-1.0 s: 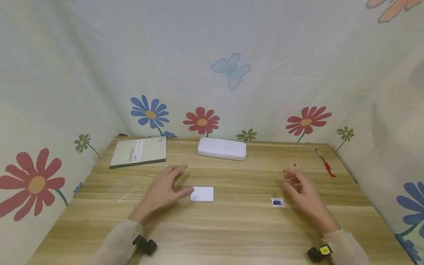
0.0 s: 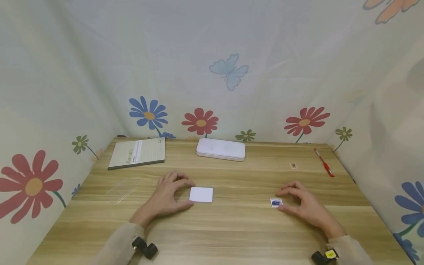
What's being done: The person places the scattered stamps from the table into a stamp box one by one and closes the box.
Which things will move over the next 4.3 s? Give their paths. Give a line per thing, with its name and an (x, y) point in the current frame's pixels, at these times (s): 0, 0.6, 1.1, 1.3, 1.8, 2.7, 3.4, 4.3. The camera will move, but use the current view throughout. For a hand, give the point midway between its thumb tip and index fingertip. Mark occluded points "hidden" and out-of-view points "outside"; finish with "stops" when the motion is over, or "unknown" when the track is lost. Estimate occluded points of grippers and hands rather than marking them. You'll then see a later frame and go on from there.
white stamp with blue picture: (276, 202) (276, 203) (278, 203) (278, 203) (278, 203) (259, 178) (234, 173) (205, 181)
right hand: (271, 199) (273, 201) (272, 202) (271, 201) (270, 201) (257, 175) (233, 170) (204, 178)

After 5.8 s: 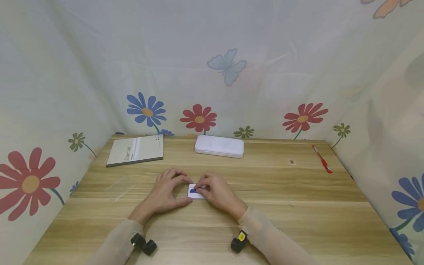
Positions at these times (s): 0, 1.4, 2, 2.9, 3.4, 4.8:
right hand: (192, 188) (239, 141) (275, 136) (292, 147) (291, 155) (287, 162)

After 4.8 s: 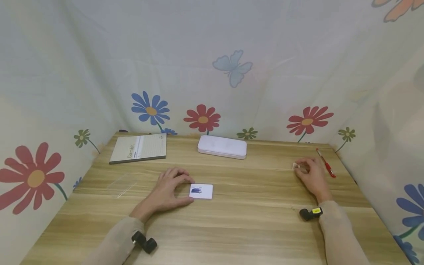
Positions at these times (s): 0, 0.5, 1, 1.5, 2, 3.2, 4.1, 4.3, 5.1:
small tan stamp: (295, 166) (295, 164) (289, 159) (270, 156) (254, 158) (221, 173) (208, 189) stops
right hand: (290, 165) (292, 161) (285, 156) (266, 153) (250, 155) (219, 171) (205, 186) stops

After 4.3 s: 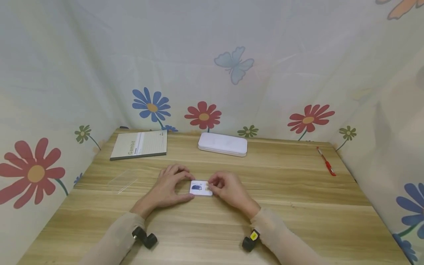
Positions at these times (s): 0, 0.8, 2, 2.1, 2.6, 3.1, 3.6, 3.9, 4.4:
left hand: (191, 187) (191, 186) (191, 187) (191, 187) (184, 176) (165, 165) (138, 169) (132, 174) (127, 177)

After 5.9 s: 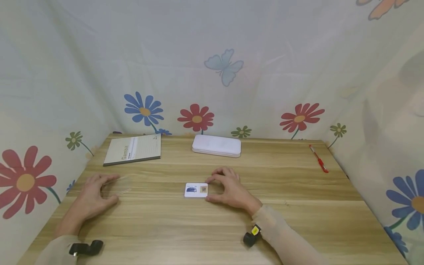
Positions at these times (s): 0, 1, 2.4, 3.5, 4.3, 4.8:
clear plastic box lid: (118, 185) (143, 186) (196, 188) stops
left hand: (117, 185) (144, 184) (192, 185) (192, 187) (187, 188) (186, 189)

